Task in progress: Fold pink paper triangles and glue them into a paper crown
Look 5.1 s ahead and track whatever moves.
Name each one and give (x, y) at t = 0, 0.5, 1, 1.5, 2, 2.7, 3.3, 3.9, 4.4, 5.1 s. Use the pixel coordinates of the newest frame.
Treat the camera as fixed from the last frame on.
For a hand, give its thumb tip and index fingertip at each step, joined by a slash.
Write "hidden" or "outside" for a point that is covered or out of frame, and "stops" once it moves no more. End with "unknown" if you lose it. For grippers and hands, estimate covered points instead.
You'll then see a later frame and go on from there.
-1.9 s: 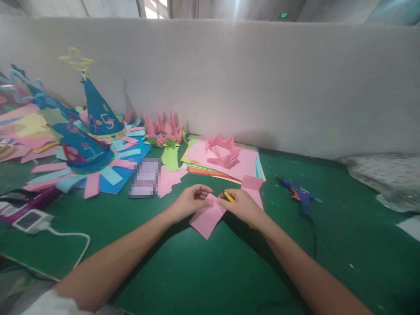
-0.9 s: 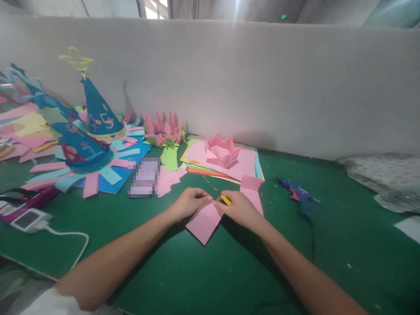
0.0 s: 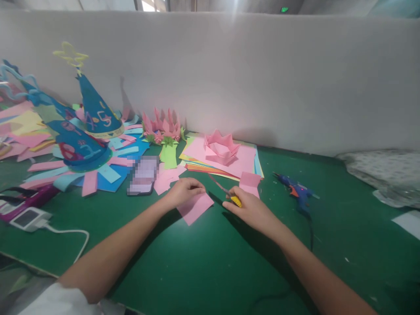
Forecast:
yellow utility knife: (236, 200) (237, 220) (231, 219) (226, 214) (227, 213) (230, 212) (226, 206) (220, 197) (248, 192) (265, 185)
pink paper sheet: (195, 206) (194, 205) (195, 206) (202, 203) (202, 206) (201, 200) (201, 199) (201, 198) (206, 193) (201, 182)
pink paper sheet: (249, 186) (249, 186) (249, 186) (249, 186) (249, 186) (249, 186) (249, 186) (249, 186) (249, 186) (250, 196)
left hand: (204, 190)/(203, 193) (200, 188)/(203, 184) (201, 193)/(206, 196) (201, 198)/(204, 200) (200, 204)/(205, 199) (195, 206)/(197, 209) (193, 211)/(194, 215) (193, 210)/(194, 213) (209, 205)/(208, 197) (205, 195)/(209, 198)
right hand: (227, 203)/(230, 202) (236, 223)/(230, 216) (231, 224)/(226, 220) (228, 221)/(221, 213) (230, 216)/(224, 212) (232, 215)/(225, 209) (227, 208)/(220, 201) (222, 201)/(216, 195) (245, 193)/(243, 184) (260, 181)/(260, 178)

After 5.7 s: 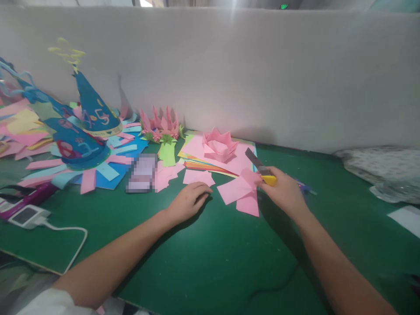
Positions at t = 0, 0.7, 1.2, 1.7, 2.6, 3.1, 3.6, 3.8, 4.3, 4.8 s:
yellow utility knife: (268, 179) (237, 202) (241, 196) (236, 197) (232, 195) (221, 189) stops
pink paper sheet: (236, 188) (214, 216) (216, 218) (217, 218) (217, 215) (215, 205) (214, 206) (214, 206) (213, 206) (214, 210)
left hand: (207, 194)/(213, 193) (215, 216)/(210, 200) (217, 217)/(220, 201) (216, 217)/(218, 203) (213, 216)/(222, 214) (218, 224)/(220, 221) (218, 225)/(218, 224) (218, 225)/(217, 225) (215, 221)/(219, 218) (213, 220)/(220, 213)
right hand: (258, 179)/(259, 173) (223, 208)/(224, 204) (228, 199)/(229, 200) (226, 199)/(231, 200) (223, 196)/(230, 199) (212, 195)/(220, 191) stops

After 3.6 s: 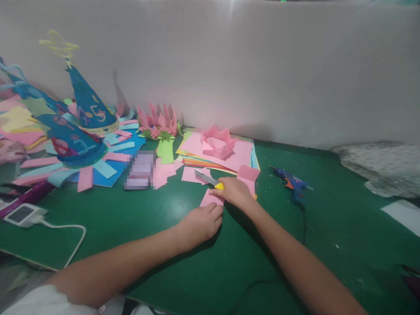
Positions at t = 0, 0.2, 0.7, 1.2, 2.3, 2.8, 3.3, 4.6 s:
yellow utility knife: (220, 186) (220, 187) (219, 186) (220, 187) (219, 186) (222, 185) (241, 192) (235, 196)
left hand: (217, 221)/(216, 220) (216, 220)/(216, 221) (214, 217)/(217, 214) (212, 216)/(218, 209) (212, 217)/(219, 210) (212, 216)/(218, 209) (207, 210)/(216, 202) (202, 204)/(211, 204)
right hand: (209, 190)/(218, 189) (210, 190)/(219, 189) (210, 190)/(218, 189) (210, 190)/(218, 188) (210, 189)/(218, 187) (214, 188)/(222, 187) (232, 196)/(236, 186) (234, 197)/(227, 195)

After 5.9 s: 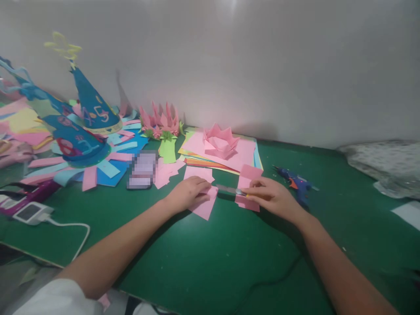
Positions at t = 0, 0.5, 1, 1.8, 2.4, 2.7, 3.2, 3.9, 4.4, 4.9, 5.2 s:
yellow utility knife: (247, 195) (238, 201) (236, 201) (231, 197) (235, 197) (235, 199) (235, 197) (265, 179) (265, 173) hidden hidden
pink paper sheet: (205, 203) (205, 208) (209, 201) (209, 201) (206, 201) (205, 197) (202, 202) (204, 203) (206, 189) (199, 176) (199, 176)
pink paper sheet: (248, 187) (248, 187) (248, 187) (248, 187) (248, 187) (248, 187) (248, 187) (248, 187) (248, 187) (251, 189) (251, 196)
left hand: (211, 198)/(211, 189) (213, 194)/(214, 193) (216, 209)/(209, 204) (215, 209)/(208, 204) (210, 200)/(206, 173) (208, 192)/(209, 183) (208, 188)/(212, 187) (228, 183)/(227, 174) (212, 205)/(206, 173) (199, 176)/(205, 167) (205, 186)/(206, 173)
right hand: (251, 194)/(241, 191) (236, 203)/(229, 200) (233, 203)/(227, 197) (229, 197)/(226, 193) (234, 198)/(229, 193) (232, 200)/(227, 195) (235, 200)/(229, 195) (260, 177)/(259, 169) (264, 176)/(266, 169) (253, 178)/(250, 168) (246, 179)/(241, 167)

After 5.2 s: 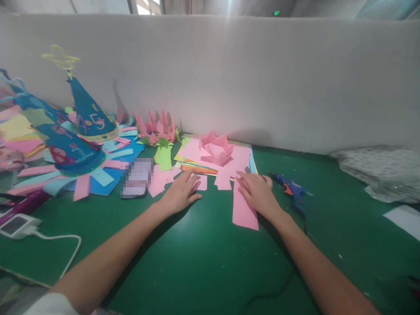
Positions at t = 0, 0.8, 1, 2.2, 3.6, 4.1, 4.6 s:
yellow utility knife: hidden (256, 188) (256, 190) (265, 203) (265, 203) (265, 203) (266, 195)
pink paper sheet: (194, 184) (182, 187) stops
pink paper sheet: (244, 205) (226, 191) (229, 196) (214, 212) (214, 210) (208, 202) (207, 201)
left hand: (200, 193)/(202, 180) (218, 200)/(218, 188) (220, 200)/(217, 183) (219, 192)/(217, 193) (204, 189)/(204, 189) (206, 189)/(206, 190) (199, 197)/(206, 191)
right hand: (241, 185)/(236, 174) (244, 179)/(237, 176) (241, 181)/(236, 182) (219, 194)/(221, 196) (230, 198)/(232, 201) (239, 188)/(243, 186) (264, 196)/(267, 193)

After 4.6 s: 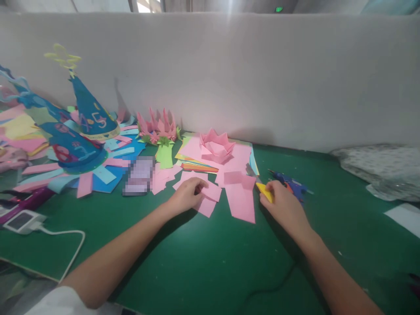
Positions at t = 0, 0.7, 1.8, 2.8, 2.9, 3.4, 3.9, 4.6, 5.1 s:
yellow utility knife: (266, 192) (240, 206) (239, 210) (235, 207) (235, 207) (233, 206) stops
left hand: (200, 194)/(207, 189) (203, 186)/(206, 188) (204, 202)/(207, 207) (201, 203)/(206, 206) (201, 203)/(206, 206) (200, 203)/(206, 206) (202, 204)/(206, 209) (205, 202)/(209, 208) (211, 208)/(209, 208)
right hand: (264, 193)/(267, 191) (245, 210)/(235, 208) (240, 215)/(231, 210) (235, 211)/(227, 204) (235, 211)/(226, 204) (234, 209)/(225, 202) (235, 209)/(226, 201) stops

